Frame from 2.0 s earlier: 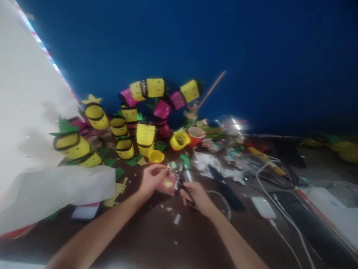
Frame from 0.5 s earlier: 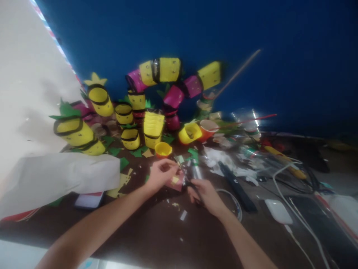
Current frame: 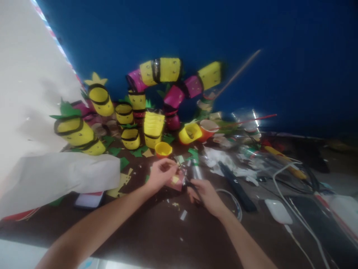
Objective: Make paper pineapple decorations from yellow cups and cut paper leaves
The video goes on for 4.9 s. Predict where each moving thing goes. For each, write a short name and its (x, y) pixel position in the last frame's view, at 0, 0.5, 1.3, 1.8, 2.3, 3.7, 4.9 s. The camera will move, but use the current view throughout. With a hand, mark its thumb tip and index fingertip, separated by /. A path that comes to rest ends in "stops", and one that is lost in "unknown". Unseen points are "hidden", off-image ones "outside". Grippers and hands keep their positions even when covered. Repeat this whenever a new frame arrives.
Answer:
left hand: (179, 166)/(177, 167) (179, 166)/(177, 167) (179, 166)/(176, 166) (178, 166)/(175, 165) (177, 165)/(171, 158) (176, 163)/(169, 155) (179, 166)/(171, 155)

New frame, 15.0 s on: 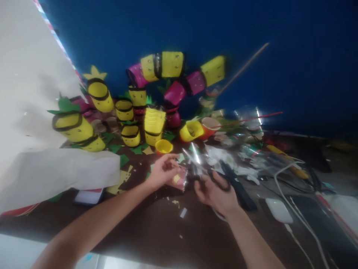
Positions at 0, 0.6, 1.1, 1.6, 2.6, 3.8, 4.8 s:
black-handled scissors: (201, 170) (201, 175) (200, 174) (201, 174) (190, 182) stops
pink paper with yellow cutout: (177, 178) (180, 172) (180, 171) (176, 169) (177, 180) stops
left hand: (182, 169)/(179, 157) (188, 184)/(185, 163) (186, 183)/(186, 166) (185, 180)/(186, 183) (181, 167)/(179, 172) (181, 169)/(178, 173) (179, 167)/(177, 171)
right hand: (208, 170)/(197, 185) (188, 181)/(190, 178) (187, 180)/(191, 177) (188, 179)/(191, 176) (187, 188)/(198, 196) stops

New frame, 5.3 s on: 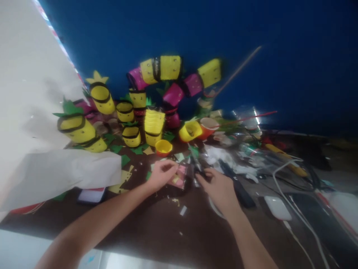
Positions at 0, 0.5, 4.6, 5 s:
black-handled scissors: (197, 170) (205, 180) stops
long black tool: (238, 186) (238, 186) (256, 184) (227, 172)
thin white tape roll: (227, 202) (227, 202) (188, 168) (191, 181)
left hand: (178, 166)/(178, 169) (184, 180)/(186, 183) (187, 179)/(190, 175) (195, 194)/(199, 184)
right hand: (199, 174)/(202, 174) (190, 179)/(188, 180) (250, 194)/(245, 195) (207, 175)/(212, 178)

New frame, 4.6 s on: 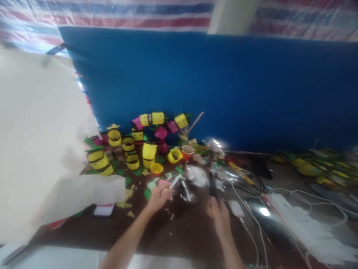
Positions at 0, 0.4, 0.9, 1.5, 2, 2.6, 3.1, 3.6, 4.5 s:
long black tool: (213, 190) (193, 182) (197, 187) (189, 201) (190, 202) (192, 205) stops
thin white tape roll: (174, 183) (177, 193) (171, 183) (167, 180) (168, 180) (170, 182) (166, 178) stops
left hand: (172, 189)/(174, 187) (176, 198)/(179, 193) (168, 189)/(172, 190) (166, 188)/(169, 189) (166, 188)/(171, 187) (163, 186)/(167, 186) (164, 186)/(169, 183) (166, 188)/(171, 185) (162, 187)/(166, 186)
right hand: (210, 196)/(209, 198) (182, 185)/(186, 187) (197, 197)/(196, 191) (191, 210)/(190, 203) (191, 210)/(190, 204) (194, 213)/(192, 205) (197, 215)/(197, 206) (192, 212)/(190, 203) (197, 215)/(194, 205)

